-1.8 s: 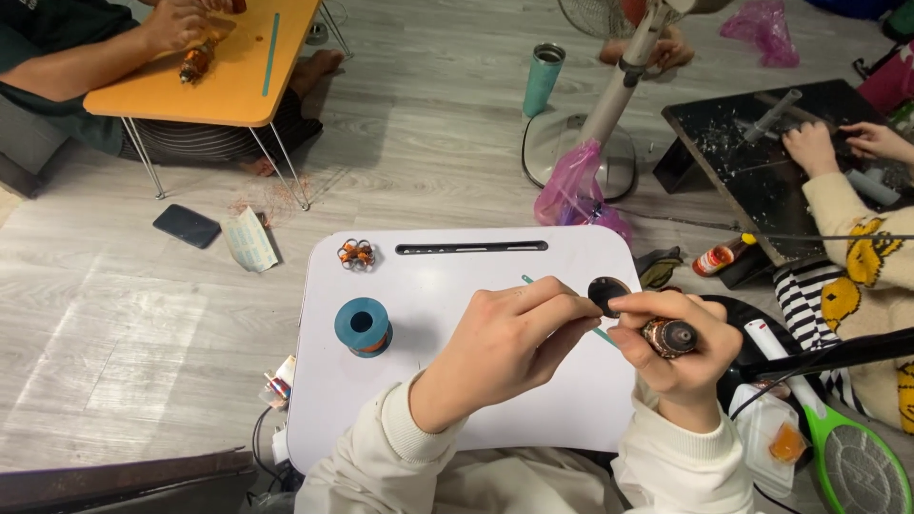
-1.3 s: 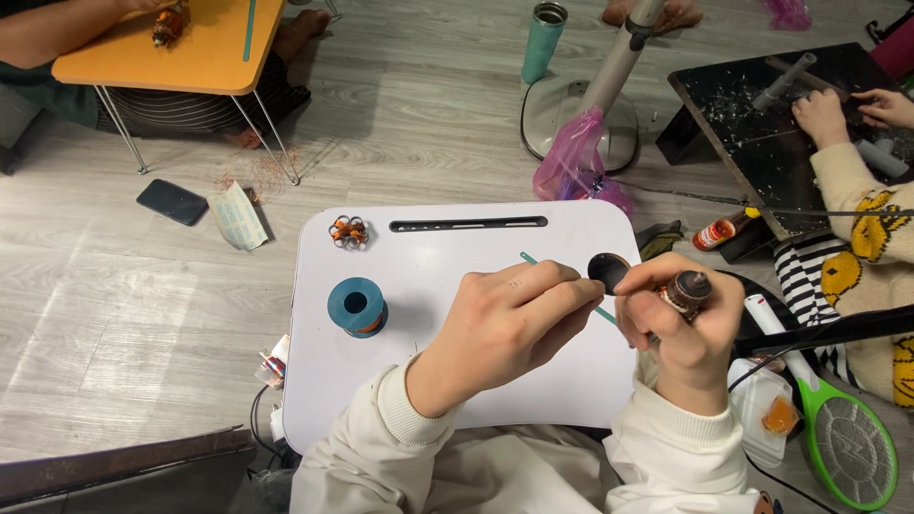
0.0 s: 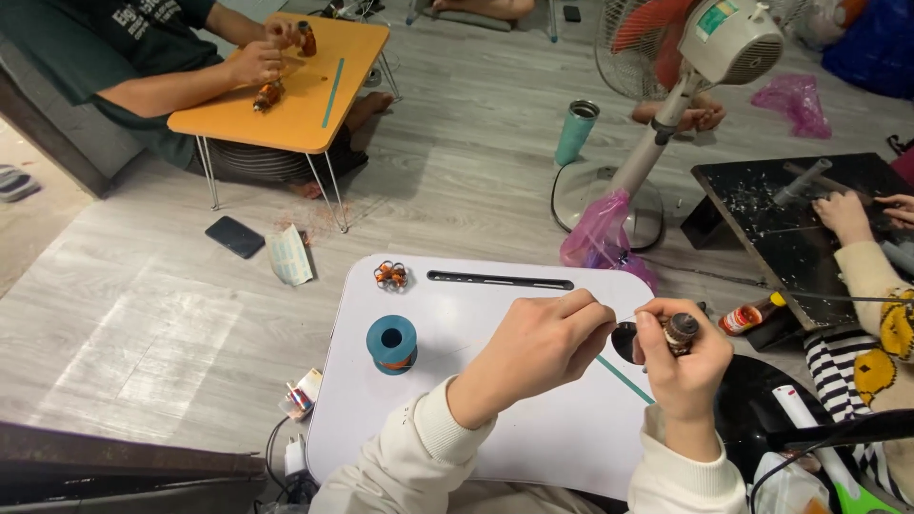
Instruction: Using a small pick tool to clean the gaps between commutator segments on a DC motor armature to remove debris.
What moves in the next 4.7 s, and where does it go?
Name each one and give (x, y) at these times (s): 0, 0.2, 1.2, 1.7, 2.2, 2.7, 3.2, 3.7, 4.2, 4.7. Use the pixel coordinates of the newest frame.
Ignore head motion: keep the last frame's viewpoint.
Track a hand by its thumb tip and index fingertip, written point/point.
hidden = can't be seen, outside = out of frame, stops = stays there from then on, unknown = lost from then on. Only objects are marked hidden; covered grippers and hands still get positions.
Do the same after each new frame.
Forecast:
DC motor armature: (676, 334) (684, 327) (614, 318) (610, 330) (606, 331) stops
thin copper wire strand: hidden hidden (593, 303) (591, 309) (591, 314) (587, 315) (583, 319) (582, 315) (583, 322) (588, 326)
left hand: (598, 320)/(604, 326) (592, 318)/(596, 320) (582, 304)/(588, 304) (578, 313)/(584, 313) (576, 315)/(585, 313) (575, 317)/(587, 319) (571, 317)/(579, 321) (568, 316)/(574, 318) (572, 319)/(578, 324) (585, 331)/(585, 332)
right hand: (643, 311)/(637, 319) (651, 305)/(644, 314) (599, 328)/(607, 290) (603, 345)/(589, 309) (600, 343)/(584, 306) (594, 348)/(582, 309) (588, 346)/(577, 309) (589, 340)/(575, 315) (592, 334)/(571, 322) (601, 329)/(583, 334)

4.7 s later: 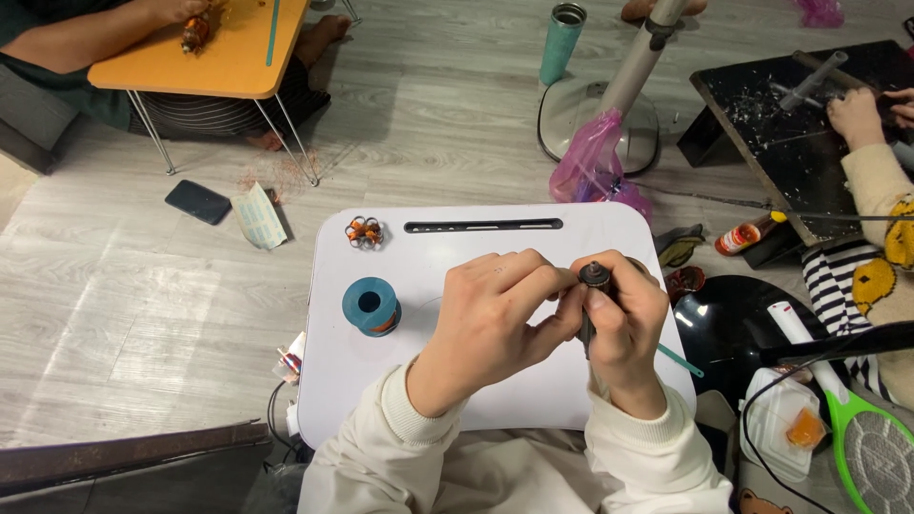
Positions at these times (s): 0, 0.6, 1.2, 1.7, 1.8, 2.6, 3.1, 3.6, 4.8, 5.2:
DC motor armature: (593, 290) (592, 291) (590, 296) (592, 303) (594, 305) (597, 312) (590, 310) (581, 324) (596, 309) (596, 308)
thin copper wire strand: (576, 283) (579, 281) (579, 285) (576, 287) (574, 283) (575, 287) (577, 292) (568, 303) (567, 294) (560, 288)
left hand: (572, 288)/(572, 291) (574, 286)/(574, 288) (574, 287)/(569, 291) (571, 291)/(564, 294) (569, 287)/(563, 290) (570, 288)/(564, 287) (578, 296)/(572, 281) (571, 311)/(590, 286) (558, 293)/(554, 287) (553, 284)/(548, 281)
right hand: (591, 283)/(571, 288) (587, 288)/(565, 294) (583, 296)/(559, 300) (586, 301)/(562, 311) (590, 302)/(569, 312) (602, 303)/(576, 315) (588, 302)/(568, 315) (585, 315)/(550, 320) (603, 308)/(580, 317) (603, 306)/(572, 319)

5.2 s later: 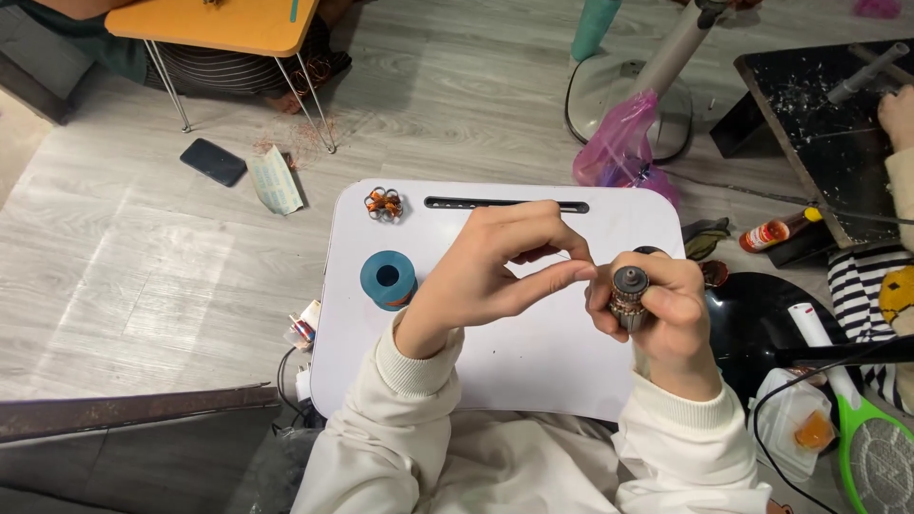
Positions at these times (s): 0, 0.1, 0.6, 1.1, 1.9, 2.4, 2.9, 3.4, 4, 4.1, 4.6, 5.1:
DC motor armature: (630, 297) (628, 291) (605, 268) (601, 272) (611, 279) (608, 274) (604, 275) (611, 285) (610, 288) (606, 295) (622, 338) (600, 275)
thin copper wire strand: (600, 274) (598, 267) (597, 248) (584, 249) (597, 260) (600, 257) (597, 259) (598, 263) (597, 266) (591, 271) (583, 307) (580, 264)
left hand: (592, 269)/(588, 266) (591, 264)/(588, 261) (597, 256)/(604, 234) (597, 263)/(600, 237) (605, 268)/(606, 250) (603, 260)/(596, 260) (598, 264)/(588, 263) (598, 267)/(589, 268) (597, 270)/(587, 270) (591, 275)/(584, 274) (577, 309)/(580, 315) (568, 259)/(564, 260)
right hand: (638, 296)/(601, 307) (638, 292)/(596, 302) (612, 263)/(578, 279) (610, 266)/(576, 279) (615, 276)/(584, 285) (612, 264)/(578, 284) (617, 261)/(577, 281) (631, 273)/(582, 294) (633, 274)/(578, 299) (630, 286)/(576, 309) (609, 346)/(612, 347) (579, 274)/(604, 279)

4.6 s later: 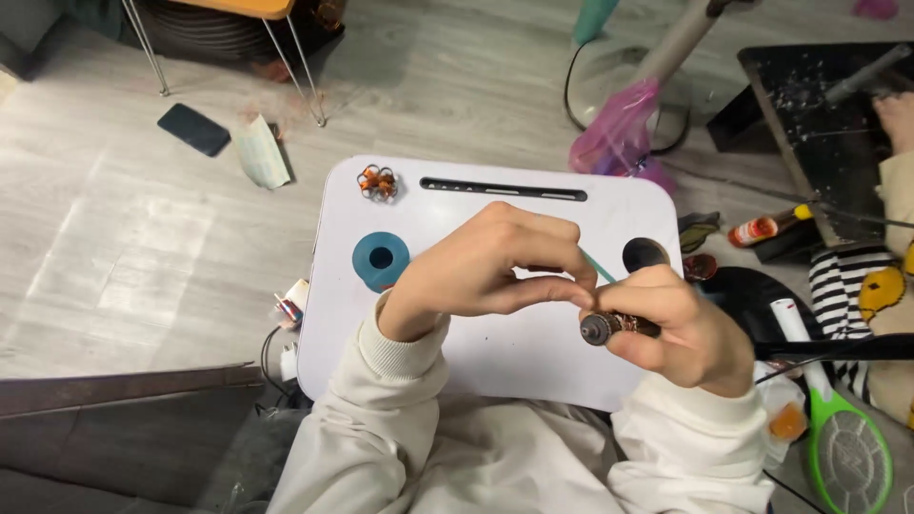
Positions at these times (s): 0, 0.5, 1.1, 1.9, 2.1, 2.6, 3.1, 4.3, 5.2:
DC motor armature: (620, 327) (600, 262) (600, 231) (612, 226) (612, 225) (602, 230) (608, 244) (607, 238) (607, 274)
thin copper wire strand: (591, 296) (583, 250) (588, 226) (591, 218) (589, 218) (590, 221) (606, 223) (605, 237) (602, 228)
left hand: (587, 297)/(586, 303) (571, 244)/(567, 245) (577, 226)/(588, 225) (583, 223)/(589, 220) (576, 224)/(587, 221) (580, 227)/(591, 224) (596, 226)/(598, 229) (593, 243)/(611, 234) (594, 248)/(614, 236)
right hand: (608, 334)/(608, 336) (579, 260)/(604, 266) (581, 226)/(592, 239) (603, 212)/(592, 234) (601, 215)/(583, 242) (612, 215)/(579, 242) (621, 227)/(581, 254) (614, 230)/(583, 247) (611, 253)/(576, 279)

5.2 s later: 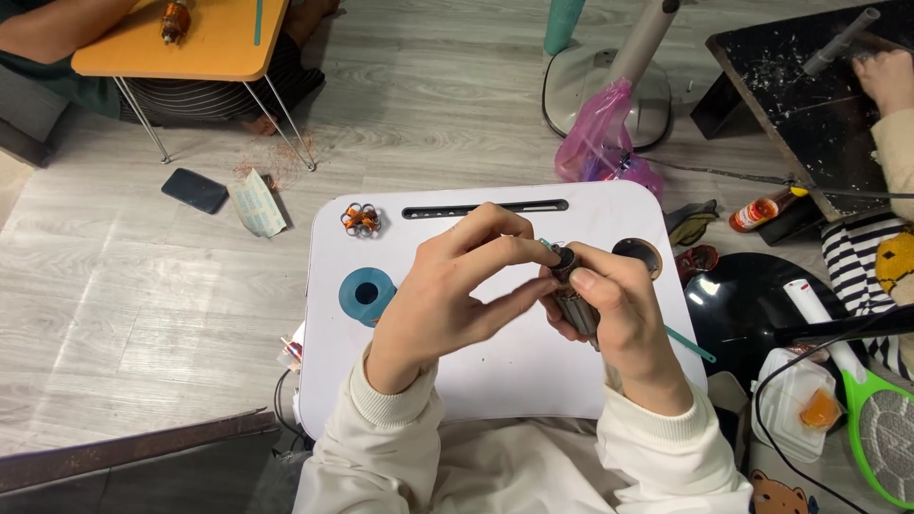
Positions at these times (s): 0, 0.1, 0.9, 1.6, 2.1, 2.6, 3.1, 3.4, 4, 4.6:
DC motor armature: (574, 293) (574, 293) (582, 296) (644, 277) (623, 302) (621, 285) (640, 319) (641, 320) (631, 327) (644, 296)
thin copper wire strand: (548, 253) (547, 252) (550, 255) (547, 242) (553, 243) (567, 271) (574, 259) (568, 248) (559, 251) (549, 241)
left hand: (548, 271)/(557, 260) (547, 269)/(557, 260) (539, 267)/(570, 277) (550, 266)/(562, 274) (553, 277)/(566, 281) (565, 279)/(568, 279) (560, 260)/(571, 268) (566, 269)/(578, 277) (571, 272)/(591, 274) (565, 262)/(582, 254)
right hand: (572, 273)/(547, 300) (572, 275)/(548, 302) (584, 279)/(551, 304) (593, 272)/(576, 255) (564, 282)/(565, 269) (561, 277)/(561, 289) (581, 274)/(598, 267) (586, 269)/(599, 272) (595, 274)/(602, 274) (583, 266)/(625, 253)

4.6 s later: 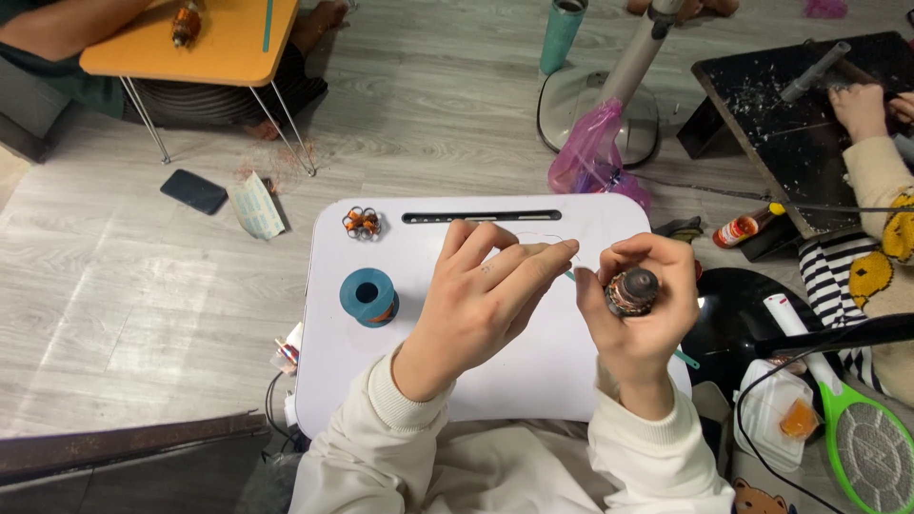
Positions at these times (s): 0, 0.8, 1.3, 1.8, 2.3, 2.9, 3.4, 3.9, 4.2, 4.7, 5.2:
DC motor armature: (631, 291) (593, 289) (605, 296) (604, 292) (606, 288) (612, 294) (603, 293) (624, 297) (652, 294) (652, 290) (544, 290)
thin copper wire strand: (546, 236) (540, 239) (580, 270) (540, 251) (580, 271) (589, 274) (584, 273) (591, 274) (602, 279) (516, 320) (466, 345)
left hand: (559, 255)/(576, 248) (561, 261)/(574, 263) (565, 266)/(581, 271) (568, 269)/(580, 273) (566, 268)/(575, 267) (580, 278)/(582, 267) (572, 271)/(576, 270) (581, 276)/(584, 269) (577, 275)/(595, 275) (585, 279)/(585, 265) (466, 289)/(463, 272)
right hand: (576, 262)/(615, 252) (566, 294)/(590, 260) (575, 299)/(607, 262) (574, 292)/(601, 254) (612, 286)/(601, 252) (623, 298)/(602, 255) (621, 294)/(597, 251) (606, 302)/(592, 280) (611, 289)/(606, 293) (614, 278)/(611, 284) (536, 293)/(545, 280)

